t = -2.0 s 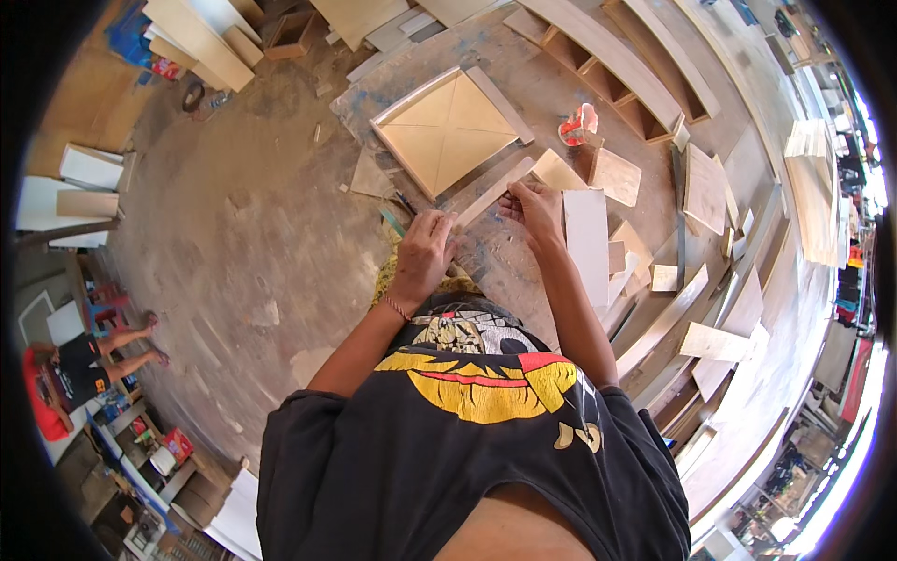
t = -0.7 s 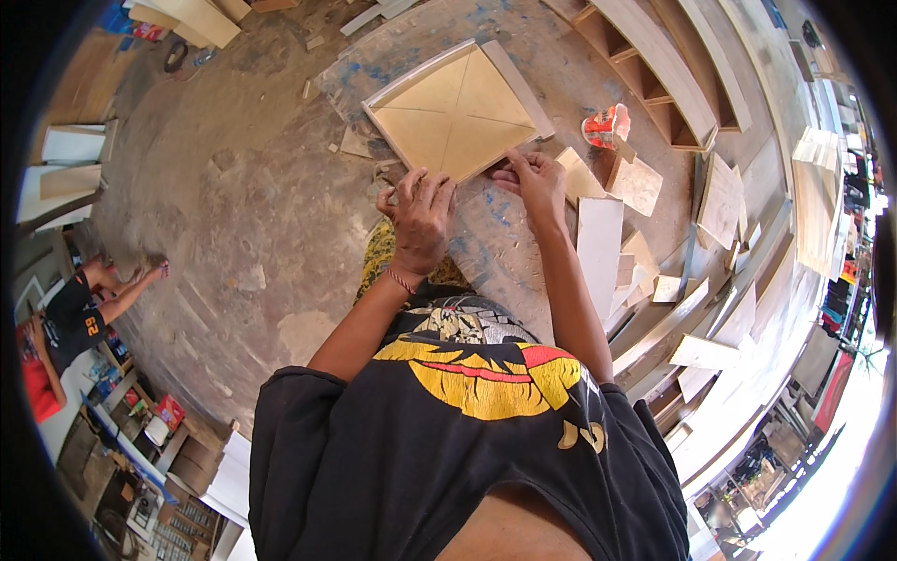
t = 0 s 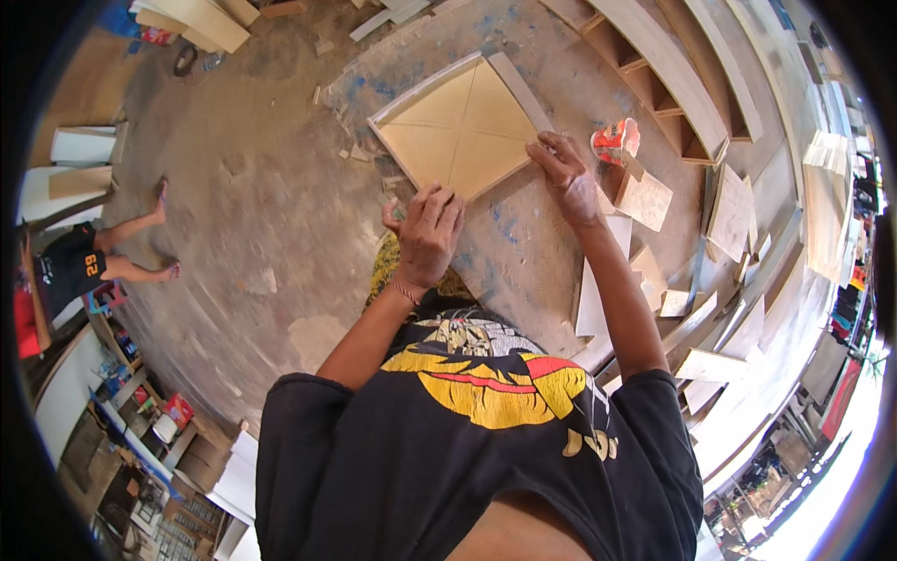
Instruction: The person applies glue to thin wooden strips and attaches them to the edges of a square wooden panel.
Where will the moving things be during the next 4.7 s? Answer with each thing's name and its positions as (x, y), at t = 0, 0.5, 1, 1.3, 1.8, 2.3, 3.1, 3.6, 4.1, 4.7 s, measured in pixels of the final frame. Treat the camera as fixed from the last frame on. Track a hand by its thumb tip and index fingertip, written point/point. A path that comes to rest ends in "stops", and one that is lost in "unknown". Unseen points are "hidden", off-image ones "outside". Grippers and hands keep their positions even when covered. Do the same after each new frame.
thin wooden strip: (493, 182) (494, 183) (494, 184) (496, 185) (492, 186) (492, 186) (460, 183) stops
thin wooden strip: (394, 154) (394, 154) (394, 154) (396, 174) (399, 170) (397, 168) (379, 136) stops
left hand: (459, 212)/(457, 201) (460, 212)/(459, 201) (440, 223)/(414, 190) (440, 226)/(411, 199) (424, 205)/(413, 189) (411, 184)/(407, 176) (380, 161)/(380, 155) (401, 202)/(391, 166) (398, 198)/(382, 164) (396, 197)/(378, 166)
right hand: (551, 164)/(533, 144) (543, 159)/(538, 142) (550, 156)/(550, 131) (556, 161)/(546, 132) (557, 164)/(545, 134) (548, 159)/(547, 134) (523, 180)/(527, 160) (519, 184)/(516, 164) (524, 178)/(526, 154) (525, 180)/(529, 159)

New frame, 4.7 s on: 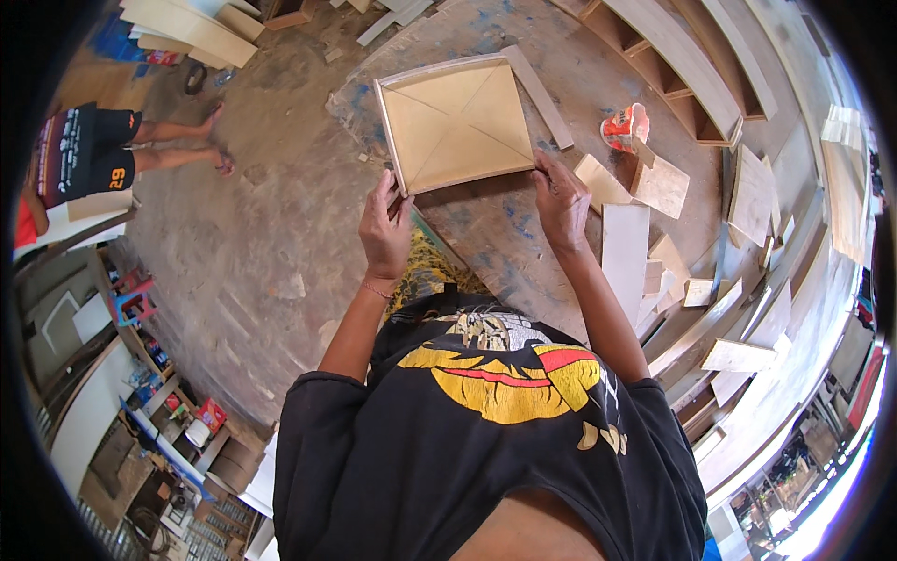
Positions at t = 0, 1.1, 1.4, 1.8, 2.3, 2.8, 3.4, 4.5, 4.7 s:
left hand: (410, 199)/(389, 170) (414, 198)/(389, 168) (395, 162)/(377, 134) (398, 160)/(386, 131) (391, 151)/(385, 130) (378, 91)/(377, 76) (381, 92)/(382, 81) unknown

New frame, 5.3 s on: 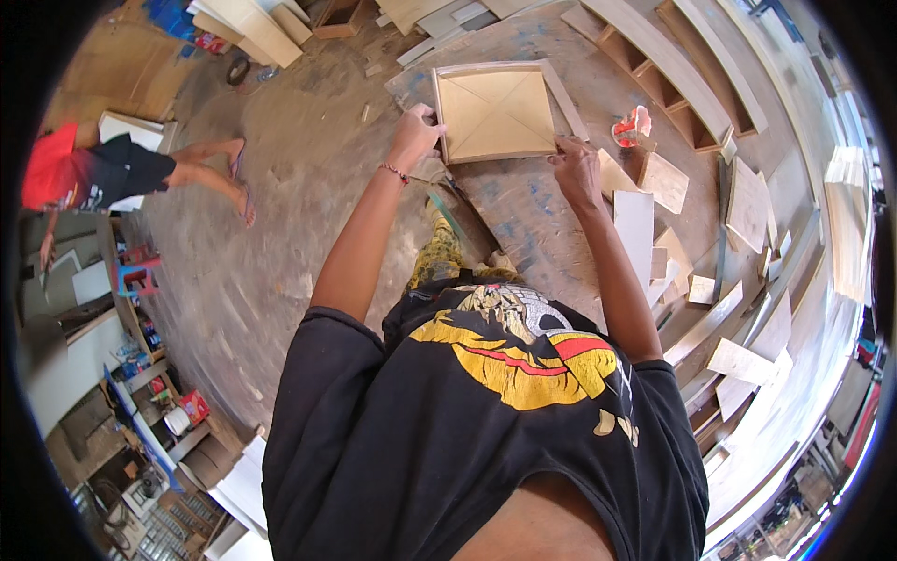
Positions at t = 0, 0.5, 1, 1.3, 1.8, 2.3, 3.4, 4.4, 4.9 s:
thin wooden strip: (440, 116) (436, 115) (436, 116) (437, 114) (438, 115) (444, 99) (445, 116) stops
wooden glue spreader stick: (643, 142) (643, 142) (643, 142) (643, 142) (643, 142) (643, 142) (642, 138) (654, 142) (670, 138)
left hand: (446, 128)/(436, 114) (439, 128)/(428, 96) (439, 128)/(430, 96) (442, 128)/(431, 97) (440, 119)/(424, 108) (481, 159)/(484, 138) (609, 148)/(603, 107) (627, 147)/(625, 117) (563, 119)/(556, 101)
right hand: (554, 157)/(554, 137) (557, 156)/(552, 136) (557, 154)/(551, 137) (560, 151)/(554, 136) (582, 156)/(587, 143) (549, 159)/(552, 138) (638, 136)/(642, 128) (670, 144)/(667, 147) (692, 166)/(681, 155)

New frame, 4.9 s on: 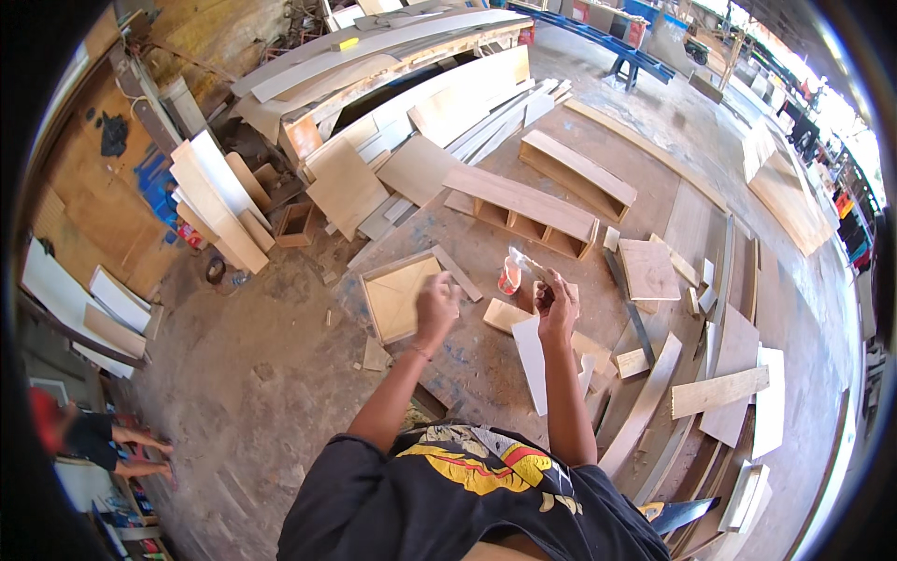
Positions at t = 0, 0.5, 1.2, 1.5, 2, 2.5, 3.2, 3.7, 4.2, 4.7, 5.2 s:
thin wooden strip: (371, 310) (371, 308) (356, 315) (360, 336) (370, 351) (371, 351) (371, 340) (382, 341) (380, 336) stops
wooden glue spreader stick: (530, 265) (471, 281) (414, 300) (403, 302) (415, 300) (415, 294) (413, 320) (427, 282) (421, 306) (414, 323) (417, 321)
left hand: (454, 288)/(446, 276) (371, 302)/(356, 307) (357, 316)/(360, 317) (360, 333)/(365, 330) (372, 343)/(376, 339) (375, 342)/(378, 336) (372, 336)/(375, 334) (380, 340)/(384, 334) (376, 335)/(380, 330) (371, 326)/(373, 322) (372, 328)/(375, 322)
right hand: (558, 275)/(549, 271) (499, 293)/(492, 284) (446, 317)/(439, 304) (439, 321)/(426, 303) (453, 316)/(437, 299) (460, 310)/(445, 293) (454, 332)/(440, 318) (469, 302)/(455, 287) (460, 319)/(448, 307) (455, 334)/(440, 323) (457, 332)/(443, 321)

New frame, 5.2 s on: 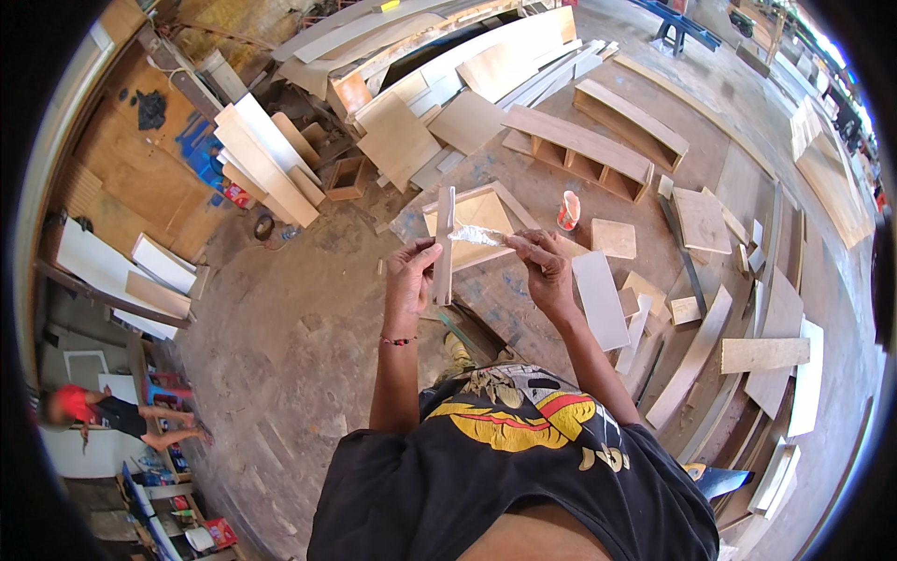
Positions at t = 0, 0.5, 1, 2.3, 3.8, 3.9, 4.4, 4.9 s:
wooden glue spreader stick: (484, 237) (485, 240) (482, 249) (483, 244) (492, 263) (492, 269) (488, 250) (486, 256)
right hand: (522, 253)/(510, 239) (527, 257)/(510, 243) (522, 259)/(509, 247) (516, 260)/(508, 246) (531, 263)/(517, 257) (531, 266)/(518, 261) (528, 252)/(513, 245) (531, 257)/(517, 249)

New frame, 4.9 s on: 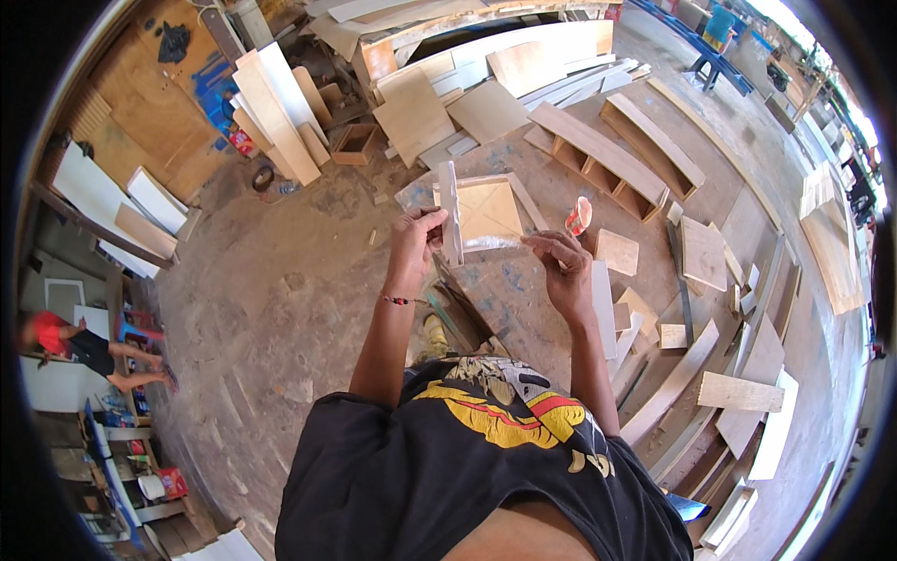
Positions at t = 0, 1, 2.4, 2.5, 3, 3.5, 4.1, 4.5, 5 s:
thin wooden strip: (451, 213) (466, 225) (458, 217) (464, 223) (457, 221) (462, 224) (559, 230) (540, 224) (420, 225)
wooden glue spreader stick: (498, 243) (503, 232) (501, 240) (505, 230) (499, 258) (500, 258) (605, 221) (592, 219) (585, 206)
left hand: (441, 212)/(442, 211) (456, 222)/(459, 222) (447, 215)/(448, 219) (454, 218)/(455, 221) (447, 217)/(449, 218) (453, 221)/(454, 223) (556, 226)/(554, 229) (538, 223)/(536, 224) (416, 225)/(415, 227)
right hand: (541, 253)/(530, 242) (545, 244)/(534, 235) (541, 252)/(531, 238) (543, 246)/(534, 231) (539, 259)/(527, 250) (538, 259)/(528, 250) (618, 230)/(621, 226) (595, 217)/(605, 207) (535, 224)/(538, 218)

